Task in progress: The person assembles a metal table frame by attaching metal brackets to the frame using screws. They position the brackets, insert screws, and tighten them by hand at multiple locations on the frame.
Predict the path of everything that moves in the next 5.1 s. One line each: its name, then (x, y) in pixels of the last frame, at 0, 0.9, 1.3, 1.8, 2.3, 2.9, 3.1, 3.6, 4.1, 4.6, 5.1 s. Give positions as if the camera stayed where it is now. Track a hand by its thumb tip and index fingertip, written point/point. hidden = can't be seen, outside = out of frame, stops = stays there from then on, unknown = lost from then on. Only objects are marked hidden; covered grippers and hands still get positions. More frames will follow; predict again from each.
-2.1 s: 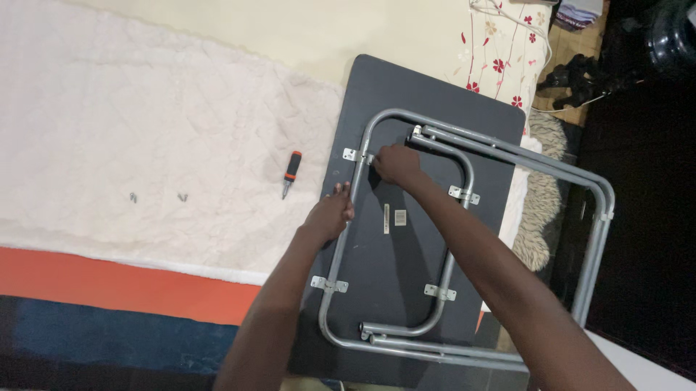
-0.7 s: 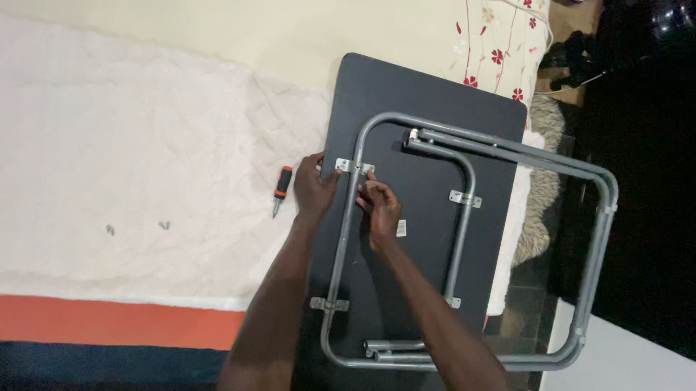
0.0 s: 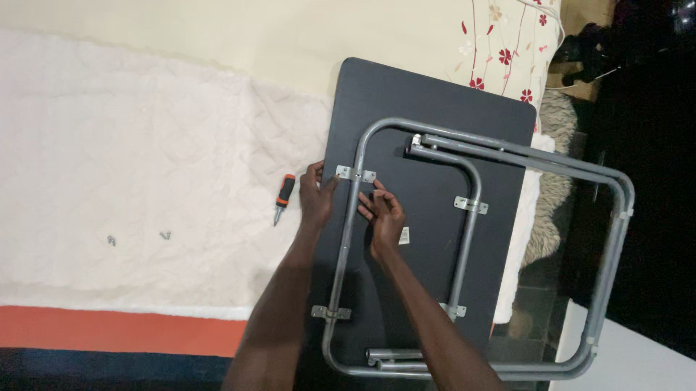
left hand: (336, 175)/(327, 162) (335, 168)/(331, 168) (337, 166)/(334, 166) (333, 164)/(337, 164) (331, 162)/(336, 165) (325, 161)/(331, 172) (329, 164)/(334, 167) stops
right hand: (378, 193)/(373, 190) (349, 182)/(351, 175) (345, 181)/(338, 167) (342, 169)/(340, 161) (344, 171)/(344, 168) (349, 175)/(343, 170) (346, 170)/(343, 168) (346, 175)/(339, 167) (342, 174)/(338, 165) (344, 175)/(342, 169) (345, 177)/(350, 178)

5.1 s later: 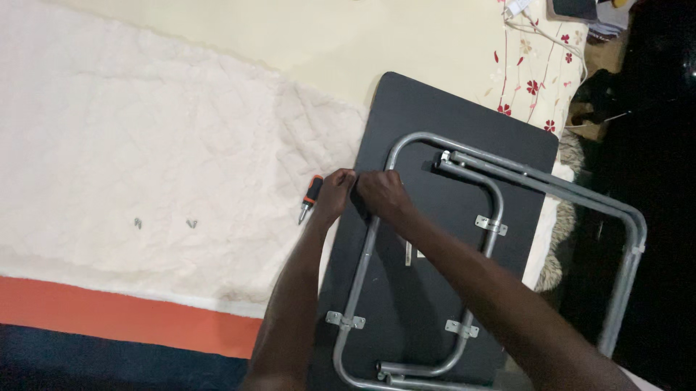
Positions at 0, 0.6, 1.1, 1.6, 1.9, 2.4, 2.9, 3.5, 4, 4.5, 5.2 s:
pair of small screws: (191, 223) (191, 223) (191, 223) (182, 228) (172, 222) (371, 380) outside hidden hidden hidden hidden
left hand: (354, 174)/(358, 177) (358, 168)/(357, 169) (289, 294)/(280, 274) (206, 219)/(184, 221) (188, 207)/(177, 205) (356, 356)/(349, 347) outside outside/(420, 390) outside/(419, 382) (436, 388)/(433, 380) (431, 381)/(428, 375)
right hand: (368, 188)/(373, 189) (403, 320)/(404, 337) (368, 374)/(369, 384) (353, 383)/(354, 387) outside outside outside (475, 359)/(476, 352) (474, 354)/(473, 350) (470, 348)/(470, 346) (466, 341)/(468, 338)

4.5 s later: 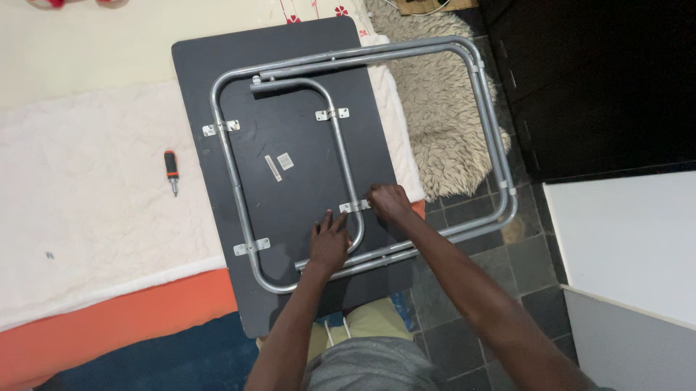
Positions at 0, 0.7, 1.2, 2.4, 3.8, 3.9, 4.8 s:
left hand: (350, 244)/(347, 241) (346, 242)/(343, 240) (347, 237)/(342, 216) (346, 238)/(343, 224) (340, 223)/(343, 223) (337, 223)/(337, 221) (340, 234)/(333, 222)
right hand: (371, 202)/(372, 201) (367, 199)/(371, 197) (368, 203)/(376, 206) (371, 209)/(373, 202) (348, 221)/(346, 217) (354, 218)/(354, 213) (350, 215)/(352, 211)

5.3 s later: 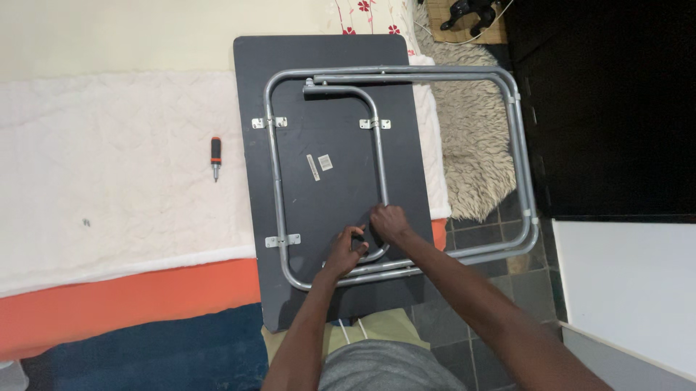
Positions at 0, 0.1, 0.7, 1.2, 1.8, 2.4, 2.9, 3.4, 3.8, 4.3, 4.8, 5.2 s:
pair of small screws: (86, 223) (86, 223) (86, 223) (86, 223) (86, 223) (86, 223) (86, 223) (86, 223) (86, 223) (86, 223) (83, 213) (101, 218)
left hand: (366, 245)/(360, 233) (366, 246)/(360, 234) (366, 247)/(359, 235) (366, 248)/(360, 236) (367, 248)/(360, 234) (367, 249)/(360, 235) (366, 250)/(360, 237) (364, 248)/(357, 235) (362, 248)/(357, 237) (186, 222)/(195, 215) (101, 209)/(88, 213) (98, 207)/(106, 203)
right hand: (378, 231)/(382, 220) (377, 224)/(381, 218) (376, 235)/(382, 218) (379, 223)/(384, 219) (377, 217)/(384, 217) (376, 224)/(379, 218) (380, 232)/(384, 225) (375, 241)/(379, 232) (373, 222)/(376, 221) (364, 209)/(368, 232) (356, 262)/(356, 278) (326, 279)/(335, 290)

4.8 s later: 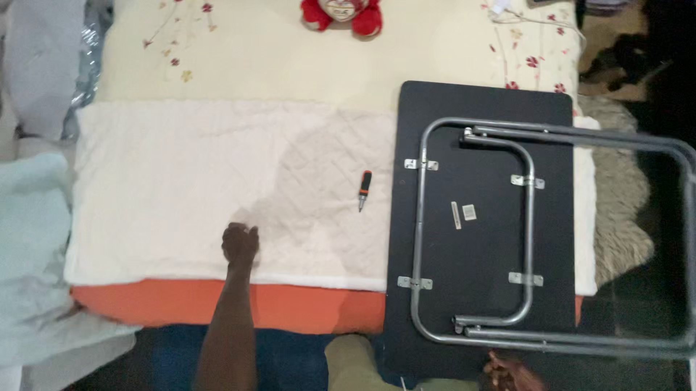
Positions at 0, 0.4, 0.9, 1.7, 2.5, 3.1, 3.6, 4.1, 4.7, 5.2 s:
pair of small screws: (244, 228) (268, 244) (510, 324) hidden hidden hidden hidden hidden hidden hidden
left hand: (254, 225)/(242, 226) (264, 231)/(270, 227) (509, 321)/(505, 322) (523, 247)/(534, 217) (521, 245)/(525, 205) (523, 246)/(525, 216) (520, 247)/(525, 204) (515, 248)/(517, 232) (515, 239)/(526, 212) (513, 236)/(524, 212)
right hand: (486, 345)/(481, 361) (455, 357)/(461, 370) (533, 338)/(526, 326) (573, 222)/(575, 219) (569, 210)/(569, 209) (561, 211)/(566, 214) (568, 216)/(565, 210) (561, 215)/(559, 209) stops

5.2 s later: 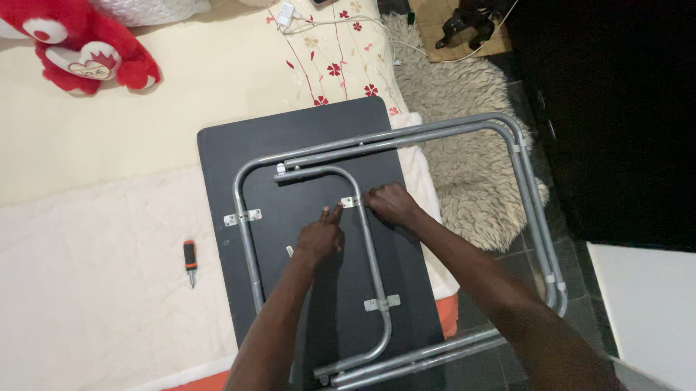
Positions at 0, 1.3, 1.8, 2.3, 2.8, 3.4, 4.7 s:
left hand: (337, 242)/(342, 214) (341, 244)/(346, 221) (337, 241)/(342, 205) (337, 234)/(341, 207) (336, 235)/(338, 226) (340, 232)/(342, 221) (341, 203)/(339, 211)
right hand: (376, 204)/(375, 199) (522, 249)/(552, 244) (531, 253)/(552, 256) (525, 239)/(546, 224) (373, 206)/(368, 188) (370, 204)/(366, 190) (367, 201)/(367, 189)

